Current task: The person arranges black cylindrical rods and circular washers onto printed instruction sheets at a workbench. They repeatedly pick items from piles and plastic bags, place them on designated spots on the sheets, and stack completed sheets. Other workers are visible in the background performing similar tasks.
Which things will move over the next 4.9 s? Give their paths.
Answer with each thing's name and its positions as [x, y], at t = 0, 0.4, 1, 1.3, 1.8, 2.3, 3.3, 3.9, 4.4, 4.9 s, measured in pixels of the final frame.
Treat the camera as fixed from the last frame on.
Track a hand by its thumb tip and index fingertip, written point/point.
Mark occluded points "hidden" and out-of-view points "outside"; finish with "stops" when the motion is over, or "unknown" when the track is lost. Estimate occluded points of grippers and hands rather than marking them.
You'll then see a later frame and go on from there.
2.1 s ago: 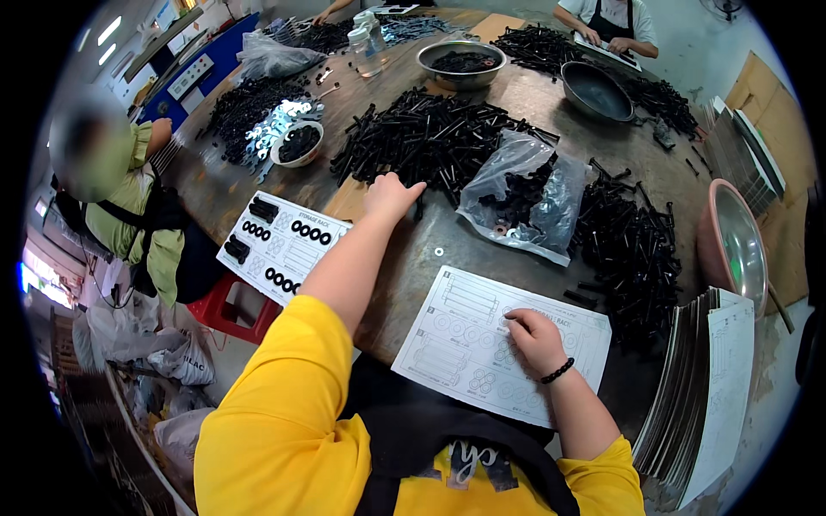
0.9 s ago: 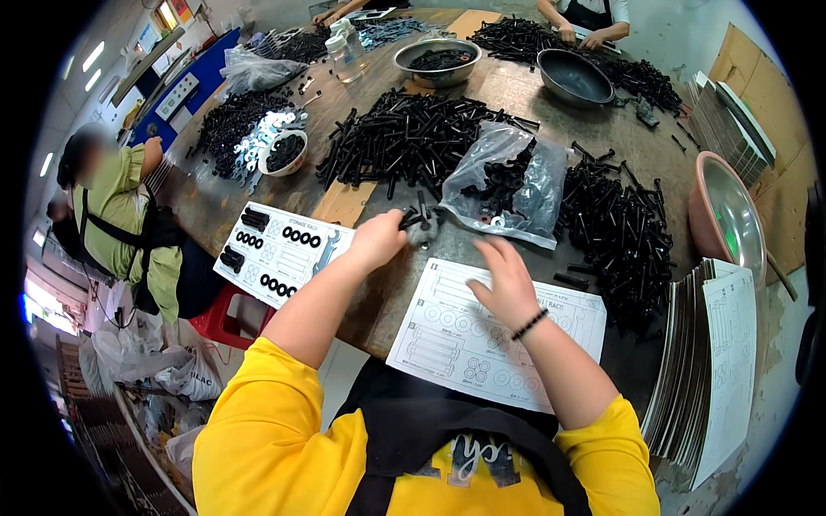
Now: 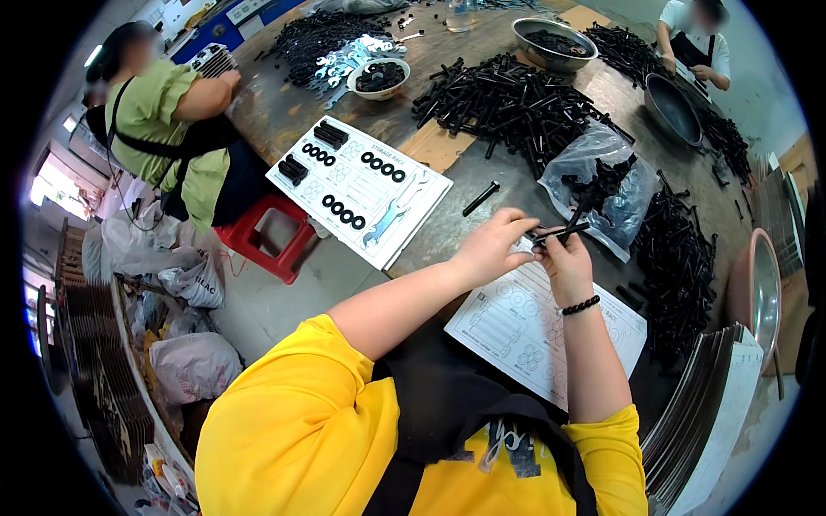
bunch of black bolts: [555, 235] [583, 254] [600, 287] [595, 296] [550, 275] stops
bunch of black bolts: hidden hidden hidden hidden hidden hidden [628, 300] [628, 293] [595, 264] [491, 330]
left hand: [524, 251]/[532, 219] [515, 241]/[517, 238] [534, 232]/[534, 219] [532, 252]/[540, 243] [516, 275]/[536, 255] [513, 282]/[535, 258] [617, 298]/[622, 289] [629, 287]/[632, 276] [584, 271]/[585, 258] [466, 331]/[488, 316]
right hand: [549, 235]/[547, 229] [569, 254]/[561, 254] [575, 291]/[567, 289] [576, 305]/[575, 298] [542, 292]/[548, 284] [597, 282]/[584, 261] [644, 329]/[642, 331] [652, 304]/[659, 303] [656, 285]/[663, 285] [506, 307]/[510, 300]

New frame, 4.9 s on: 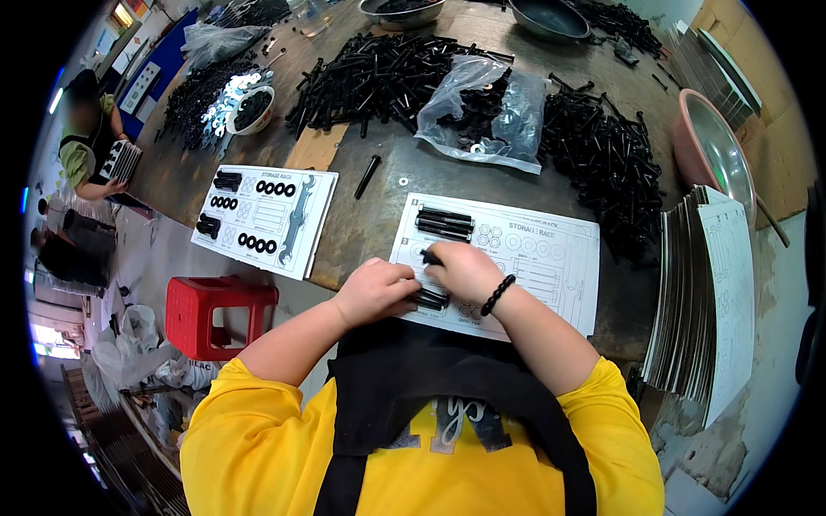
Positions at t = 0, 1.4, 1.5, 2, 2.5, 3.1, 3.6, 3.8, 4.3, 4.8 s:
left hand: [405, 306]/[416, 283] [415, 300]/[429, 274] [411, 298]/[424, 272] [421, 311]/[432, 272] [425, 311]/[432, 275] [393, 282]/[414, 273] [405, 283]/[398, 280] [403, 273]/[399, 270] [473, 137]/[475, 129] [476, 138]/[477, 128]
right hand: [430, 268]/[435, 259] [432, 312]/[428, 299] [431, 308]/[433, 289] [467, 280]/[458, 251] [456, 300]/[455, 288] [455, 313]/[454, 310] [455, 314]/[450, 309] [452, 315]/[448, 306] [513, 227]/[512, 217] [511, 227]/[510, 219]

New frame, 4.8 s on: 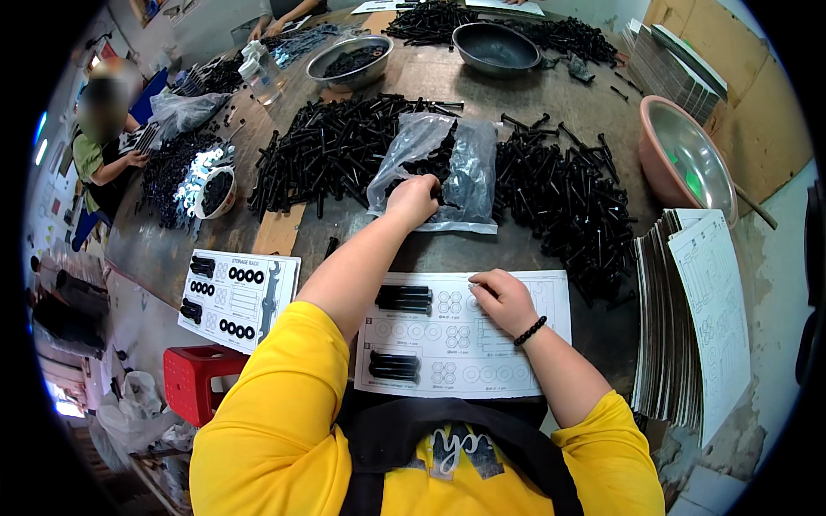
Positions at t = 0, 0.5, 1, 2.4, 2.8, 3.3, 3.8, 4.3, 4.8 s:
set of black washers: [436, 193] [433, 221] [431, 307] [412, 327] stops
left hand: [432, 200]/[433, 189] [428, 228]/[433, 216] [421, 316]/[426, 296] [383, 334]/[399, 327] [368, 335]/[385, 329] [374, 338]/[394, 329] [374, 335]/[395, 326] [394, 252]/[402, 235] [421, 223]/[415, 211]
right hand: [474, 291]/[473, 281] [468, 286]/[469, 271] [439, 307]/[431, 301] [436, 331]/[429, 326] [452, 339]/[447, 334] [446, 338]/[439, 331] [437, 339]/[426, 330] [455, 229]/[451, 219] [434, 203]/[435, 199]

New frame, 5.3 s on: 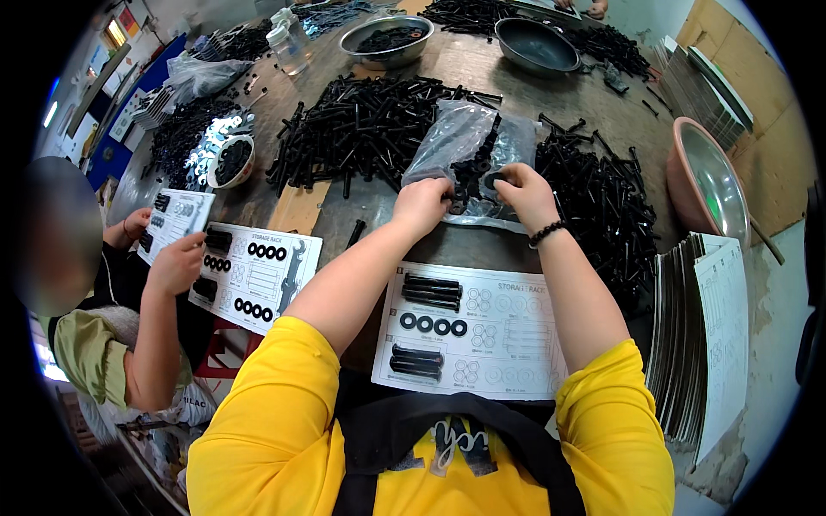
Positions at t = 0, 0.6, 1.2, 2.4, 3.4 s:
printed instruction sheet: [483, 332] [483, 332] [483, 332] [485, 331] [514, 351]
few black washers: [492, 182] [542, 272] [533, 297] hidden hidden
left hand: [449, 206]/[451, 194] [463, 203]/[459, 193] [511, 296]/[510, 285] [374, 339]/[373, 316] [416, 315]/[419, 278]
right hand: [493, 184]/[496, 177] [544, 274]/[545, 267] [545, 296]/[538, 289] [594, 356]/[591, 337] [613, 363]/[615, 345]

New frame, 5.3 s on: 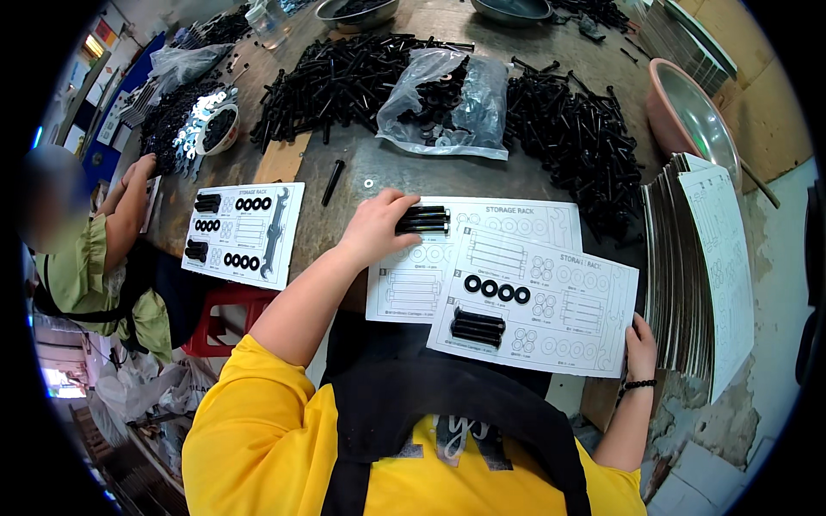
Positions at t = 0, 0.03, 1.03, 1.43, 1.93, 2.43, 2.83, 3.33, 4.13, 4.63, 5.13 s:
bunch of black bolts: [478, 326] [478, 326] [478, 326] [478, 326] [478, 326] [478, 326] [478, 326] [478, 326] [478, 326] [478, 326] [507, 338]
set of black washers: [497, 289] [497, 289] [451, 267] [432, 257] [422, 247] [430, 256] [443, 252] [434, 254] [425, 253] stops
left hand: [414, 239]/[414, 199] [416, 240]/[416, 201] [488, 293]/[512, 299] [404, 267]/[430, 265] [394, 265]/[408, 245] [426, 270]/[431, 249] [445, 263]/[449, 243] [403, 261]/[421, 249] [378, 268]/[399, 254] [446, 315]/[457, 285] [484, 333]/[507, 307]

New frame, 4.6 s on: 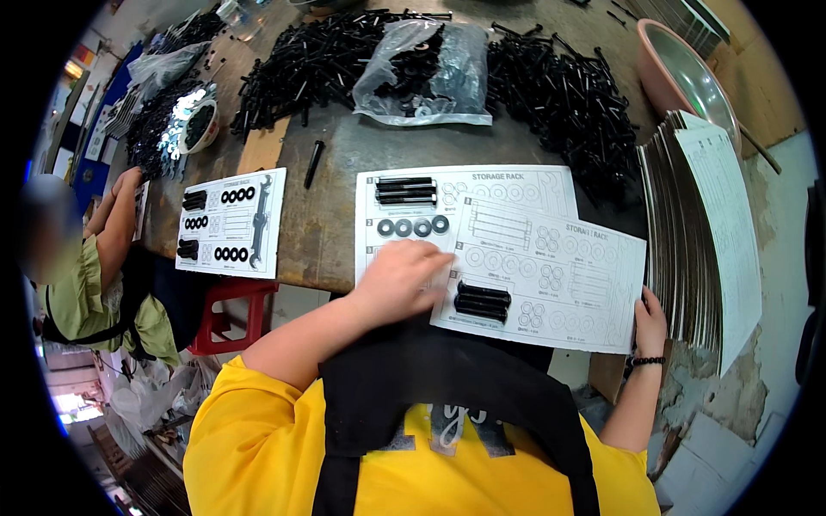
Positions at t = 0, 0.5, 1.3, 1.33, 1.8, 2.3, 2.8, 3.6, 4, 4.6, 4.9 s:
printed instruction sheet: [543, 275] [547, 276] [541, 258] [539, 252] [502, 23] [586, 18] [562, 40] stops
bunch of black bolts: [481, 302] [502, 311] [352, 238] [346, 239] [321, 239] [316, 233] [330, 218] [394, 276] [392, 274] [390, 270] [386, 269]
left hand: [439, 290]/[448, 258] [481, 307]/[503, 278] [367, 236]/[363, 227] [363, 234]/[359, 225] [343, 236]/[339, 227] [340, 238]/[336, 229] [351, 231]/[352, 210] [391, 296]/[396, 252] [399, 288]/[397, 258] [388, 293]/[384, 274] [396, 287]/[394, 253]
right hand: [638, 301]/[639, 288] [639, 301]/[639, 288] [641, 300]/[635, 285] [641, 294]/[634, 279] [608, 116]/[597, 107] [619, 72]/[612, 72] [596, 99]/[586, 92] [440, 284]/[443, 254] [425, 289]/[425, 269] [426, 252]/[433, 242] [440, 253]/[446, 248]

